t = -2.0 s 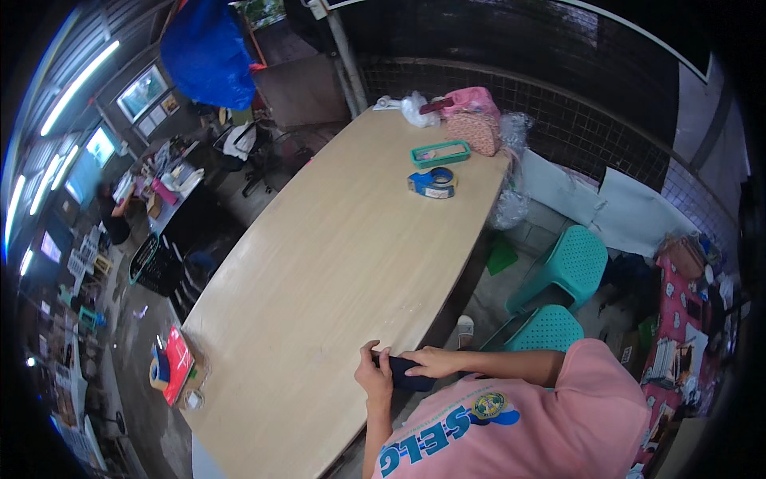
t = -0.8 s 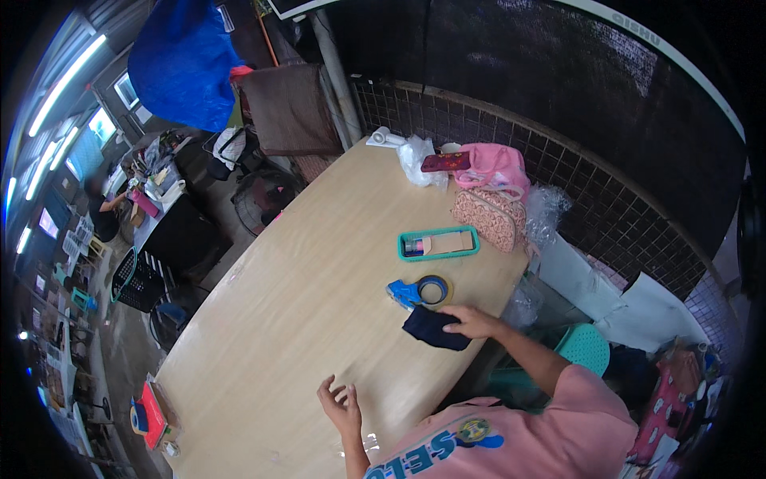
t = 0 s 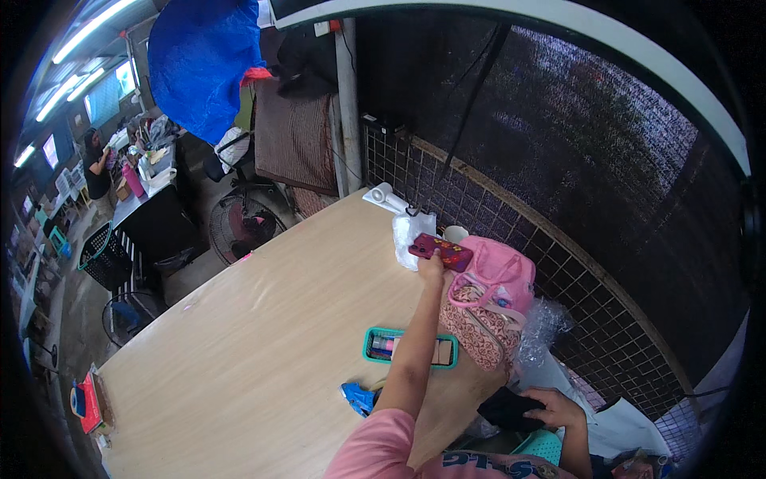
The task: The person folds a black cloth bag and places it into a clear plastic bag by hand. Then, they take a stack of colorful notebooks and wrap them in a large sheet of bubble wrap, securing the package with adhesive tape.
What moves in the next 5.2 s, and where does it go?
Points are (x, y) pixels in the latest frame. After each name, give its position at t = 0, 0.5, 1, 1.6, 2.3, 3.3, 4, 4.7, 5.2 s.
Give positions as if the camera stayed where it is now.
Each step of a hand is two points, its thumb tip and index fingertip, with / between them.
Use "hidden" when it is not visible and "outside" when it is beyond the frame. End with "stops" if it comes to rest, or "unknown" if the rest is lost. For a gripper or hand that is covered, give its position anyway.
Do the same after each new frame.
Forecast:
folded black cloth bag: (511, 411) (494, 391) (439, 356) outside outside (559, 339) (546, 324) (508, 261) (523, 258)
maroon phone with flower case: (440, 251) (429, 305) (422, 308) stops
left hand: (439, 247)/(433, 249) (424, 298)/(418, 288) (383, 372)/(362, 345) outside (269, 478)/(239, 459) (526, 285)/(529, 283) (495, 270)/(503, 263) (491, 287)/(497, 279) (488, 288)/(490, 280)
right hand: (524, 417)/(518, 398) (508, 396)/(495, 378) (448, 365)/(436, 339) outside outside/(311, 469) (549, 307)/(547, 305) (536, 301)/(532, 298) (506, 256)/(512, 242) (520, 252)/(531, 242)

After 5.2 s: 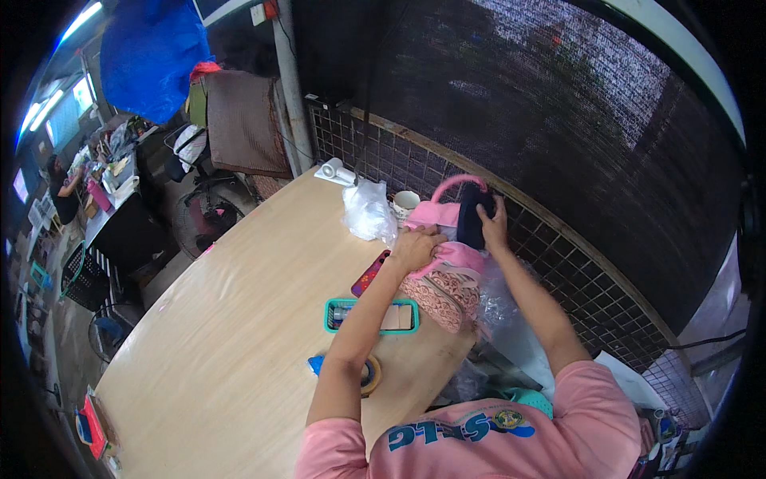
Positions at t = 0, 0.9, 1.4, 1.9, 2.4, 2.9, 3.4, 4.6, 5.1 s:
whitish clear plastic bag: (369, 211) (377, 210) (386, 226) (486, 339) (398, 393) (283, 429) (279, 473) (282, 460) (291, 460)
left hand: (439, 249)/(441, 241) (378, 200)/(333, 203) (358, 229)/(370, 222) (461, 337)/(465, 322) (372, 403)/(354, 371) (259, 441)/(214, 441) outside/(270, 475) outside outside/(331, 477)
right hand: (470, 211)/(481, 200) (507, 272)/(503, 250) (499, 282)/(500, 253) (518, 335)/(519, 318) (437, 371)/(450, 353) (310, 414)/(308, 403) outside (278, 444)/(245, 438) (300, 467)/(288, 466)

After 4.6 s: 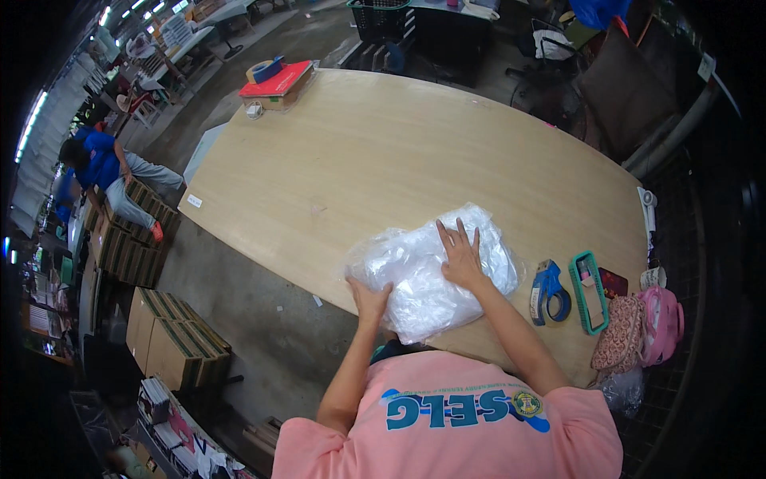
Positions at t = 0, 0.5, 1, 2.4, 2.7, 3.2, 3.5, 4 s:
whitish clear plastic bag: (431, 273) (441, 282) (435, 295) (421, 261) (426, 251) (427, 259) (419, 258) (406, 274)
left hand: (394, 283)/(365, 262) (417, 343)/(437, 326) (401, 285)/(380, 266) (451, 301)/(458, 280) (438, 252)/(443, 230) (382, 282)/(369, 264) (443, 310)/(427, 266) (415, 305)/(404, 287)
right hand: (445, 264)/(438, 231) (450, 295)/(443, 283) (475, 270)/(497, 245) (469, 312)/(464, 279) (458, 279)/(460, 268) (470, 255)/(480, 257) (460, 253)/(473, 245) (437, 299)/(459, 261)

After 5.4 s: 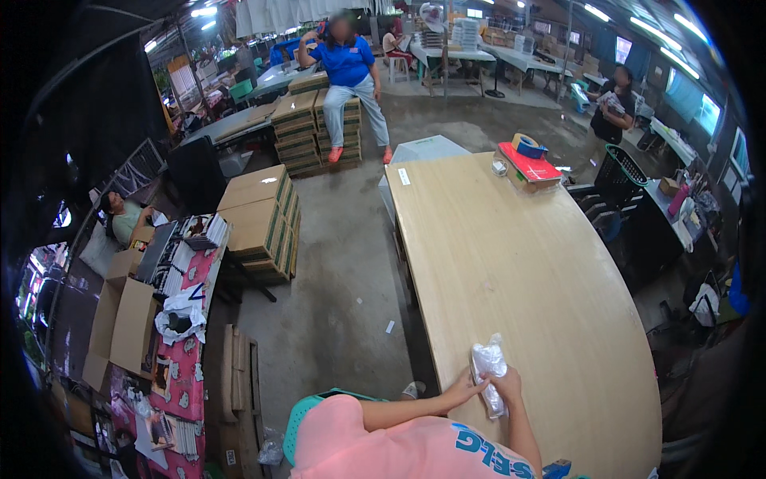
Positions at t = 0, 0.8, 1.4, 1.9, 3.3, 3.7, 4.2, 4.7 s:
whitish clear plastic bag: (490, 376) outside hidden hidden hidden hidden hidden hidden
left hand: (486, 380)/(479, 368) outside unknown
right hand: (480, 377)/(490, 372) outside unknown

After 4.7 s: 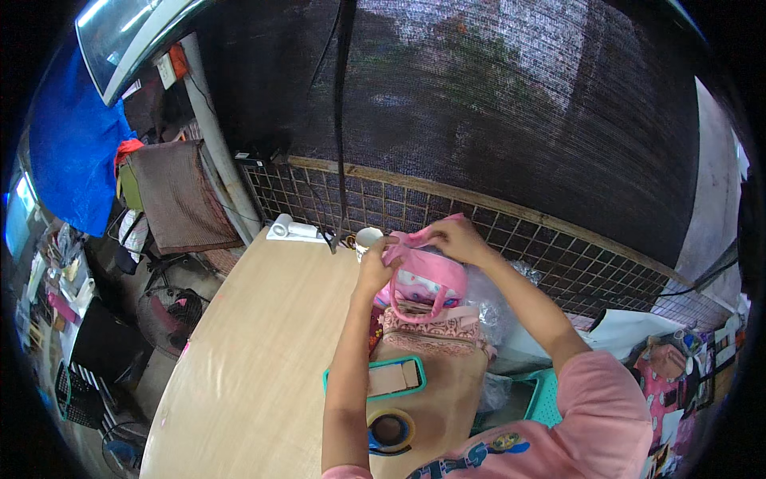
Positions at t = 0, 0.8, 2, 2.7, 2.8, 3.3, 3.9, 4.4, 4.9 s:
pink handbag: (421, 275) (434, 279) (437, 268) stops
crumpled bubble wrap: (497, 305) (497, 305) (504, 320) (492, 317) (491, 317) (528, 334) (504, 313) (576, 368) (475, 368)
floral zip pouch: (431, 329) (431, 329) (431, 329) (431, 329) (431, 329) (431, 329) (431, 329) (431, 329) (425, 313)
left hand: (408, 260)/(400, 239) (414, 249)/(411, 239) (468, 246)/(463, 216) (468, 256)/(466, 222) (471, 257)/(469, 223) (493, 276)/(489, 245) (517, 381)/(514, 365) (390, 440)/(365, 442) (414, 346)/(388, 313)
right hand: (438, 242)/(431, 240) (425, 247)/(417, 241) (492, 317)/(480, 275) (475, 313)/(483, 280) (477, 314)/(483, 282) (538, 331)/(535, 311) (502, 306)/(502, 297) (583, 358)/(574, 337) (479, 353)/(471, 330)

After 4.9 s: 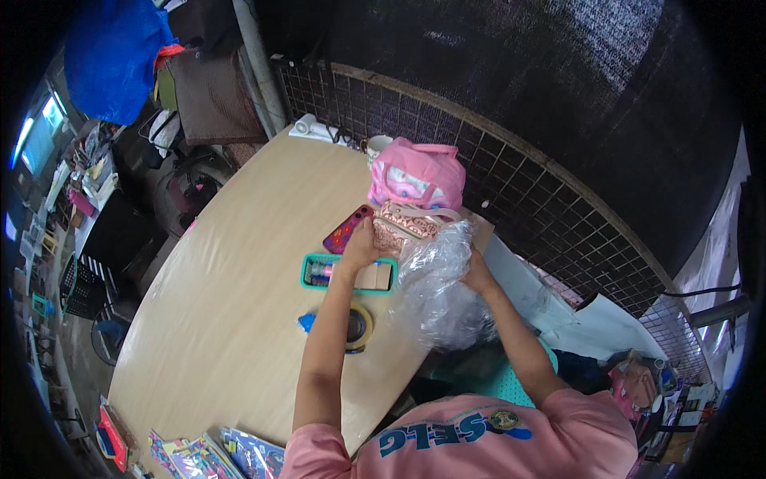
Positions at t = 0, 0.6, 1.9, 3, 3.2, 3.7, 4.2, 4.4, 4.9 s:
maroon phone with flower case: (347, 230) (347, 230) (347, 230) (347, 230) (347, 230) (347, 230) (357, 231) (354, 228) (375, 195)
pink handbag: (416, 176) (420, 178) (488, 208) (436, 180) stops
crumpled bubble wrap: (440, 287) (485, 309) (459, 303) (456, 302) (459, 303) (457, 302) (464, 303) (461, 304) (485, 321)
floral zip pouch: (413, 230) (441, 243) stops
white mug with gold handle: (378, 148) (378, 148) (378, 148) (385, 153) (397, 161) (408, 165) stops
left hand: (391, 254)/(374, 216) (403, 223)/(378, 191) (468, 199)/(471, 184) (403, 164)/(375, 149) (413, 173)/(386, 158) (405, 182)/(392, 163) (368, 222)/(353, 193) (367, 244)/(362, 214) (345, 268)/(359, 223)
right hand: (451, 277)/(449, 252) (496, 293)/(495, 278) (480, 283)/(490, 270) (484, 274)/(483, 263) (484, 277)/(483, 267) (483, 277)/(481, 268) (481, 288)/(480, 281) (488, 286)/(480, 280) (501, 289)/(501, 277)

